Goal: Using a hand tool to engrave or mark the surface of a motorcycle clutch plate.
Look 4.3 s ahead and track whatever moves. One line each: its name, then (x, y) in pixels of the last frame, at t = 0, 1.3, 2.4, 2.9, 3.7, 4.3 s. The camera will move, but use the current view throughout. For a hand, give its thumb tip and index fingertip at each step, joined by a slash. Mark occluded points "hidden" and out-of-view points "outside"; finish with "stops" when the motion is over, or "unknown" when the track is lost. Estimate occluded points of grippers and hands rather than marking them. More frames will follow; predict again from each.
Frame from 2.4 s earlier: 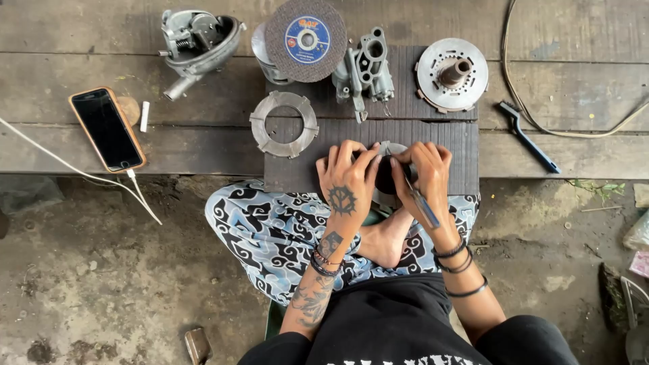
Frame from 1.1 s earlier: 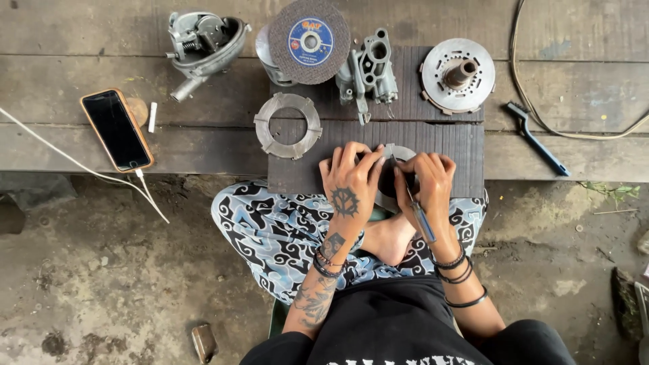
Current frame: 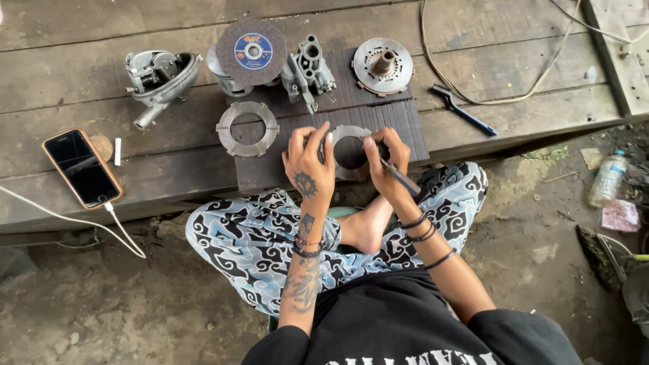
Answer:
screwdriver with dark striped handle: (390, 169) (389, 162) (396, 156) (380, 165) (384, 148) (387, 147)
left hand: (329, 132)/(328, 127) (397, 187)/(418, 181) (398, 215)/(394, 217) (359, 187)/(334, 158) (366, 182)/(332, 151) (367, 181)/(332, 150)
right hand: (370, 134)/(365, 147) (377, 132)/(367, 145) (378, 128)/(362, 141) (358, 149)/(354, 146) (356, 139)/(357, 138) (360, 138)/(356, 136)

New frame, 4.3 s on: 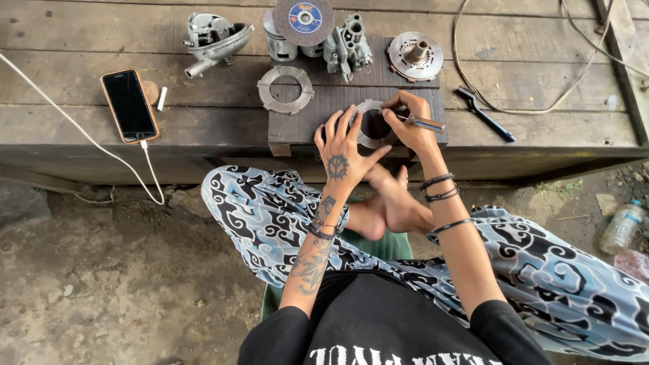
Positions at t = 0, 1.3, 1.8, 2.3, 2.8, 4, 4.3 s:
screwdriver with dark striped handle: (411, 120) (399, 133) (398, 131) (396, 128) (397, 128) (395, 132) (398, 125)

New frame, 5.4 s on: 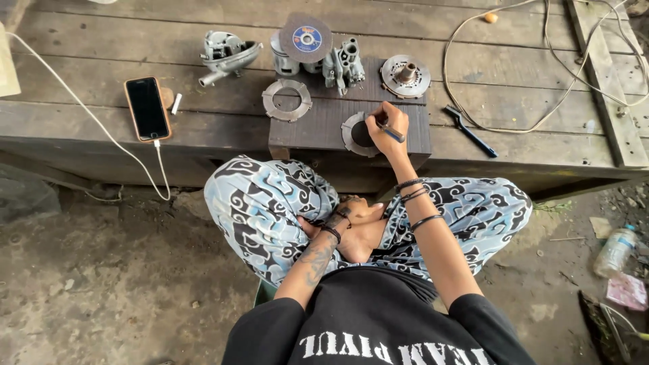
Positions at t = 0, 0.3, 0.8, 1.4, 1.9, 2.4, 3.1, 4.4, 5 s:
screwdriver with dark striped handle: (382, 126) (386, 131) (387, 128) (385, 130) (383, 125) (381, 125) (379, 129) (382, 139) (380, 137)
left hand: (383, 202)/(360, 206) (372, 194)/(358, 196) (356, 234)/(350, 243) (387, 209)/(378, 215) (387, 210)/(352, 208) (376, 205)/(358, 212) (382, 222)/(359, 222) (355, 144)/(346, 140) (359, 141)/(339, 113)

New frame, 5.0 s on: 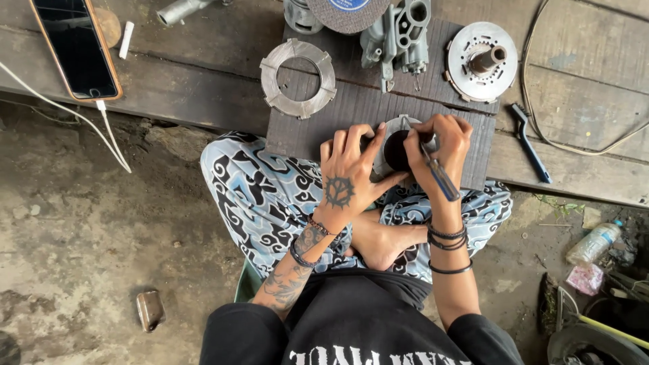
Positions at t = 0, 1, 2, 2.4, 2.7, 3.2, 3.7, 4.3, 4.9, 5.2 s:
screwdriver with dark striped handle: (430, 163) (431, 171) (433, 172) (430, 177) (431, 171) (437, 184) (518, 133) (471, 115) (463, 131) (461, 131)
left hand: (403, 172)/(383, 128) (405, 173)/(385, 131) (409, 186)/(390, 130) (410, 185)/(389, 131) (411, 189)/(389, 132) (410, 188)/(390, 131) (411, 172)/(391, 130) (417, 179)/(394, 135) stops
right hand: (416, 134)/(417, 137) (420, 137)/(422, 145) (422, 141)/(421, 146) (420, 146)/(421, 153) (418, 145)/(422, 152) (422, 155)/(425, 157) (501, 103)/(477, 131) (529, 96)/(474, 127) (518, 121)/(470, 142) (511, 124)/(465, 145)

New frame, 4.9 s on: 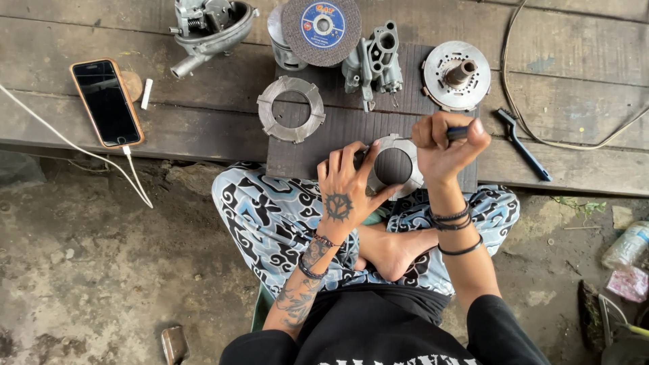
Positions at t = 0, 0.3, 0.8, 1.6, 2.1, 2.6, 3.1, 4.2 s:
screwdriver with dark striped handle: (438, 138) (436, 138) (433, 153) (436, 145) (434, 152) (434, 155) (438, 145) (509, 161)
left hand: (401, 184)/(376, 146) (401, 185)/(377, 145) (402, 185)/(377, 145) (400, 185)/(376, 145) (399, 184)/(376, 145) (399, 183)/(375, 146) (398, 183)/(374, 146) (377, 204)/(379, 202)
right hand: (483, 123)/(447, 148) (478, 127)/(444, 151) (475, 137)/(442, 160) (480, 133)/(443, 156) (479, 140)/(441, 160) (475, 144)/(440, 164) (480, 136)/(444, 159) (555, 150)/(519, 146)

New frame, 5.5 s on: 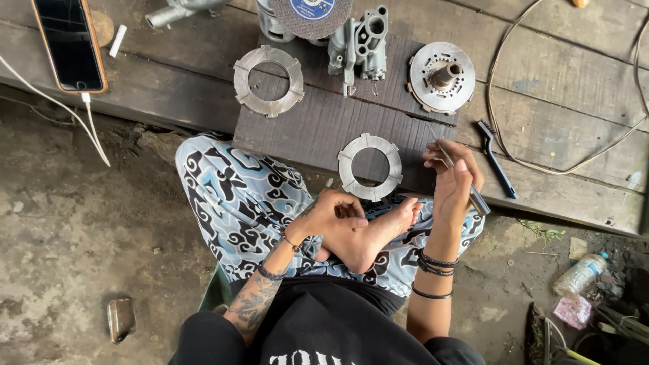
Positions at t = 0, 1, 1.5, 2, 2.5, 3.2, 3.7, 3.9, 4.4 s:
screwdriver with dark striped handle: (460, 177) (415, 144) (427, 144) (418, 155) stops
left hand: (370, 221)/(364, 222) (361, 154)/(357, 144) (361, 149)/(358, 133) stops
right hand: (456, 161)/(439, 142) (381, 139)/(381, 133) (382, 143)/(387, 140) (380, 142)/(382, 129) (382, 141)/(382, 136) stops

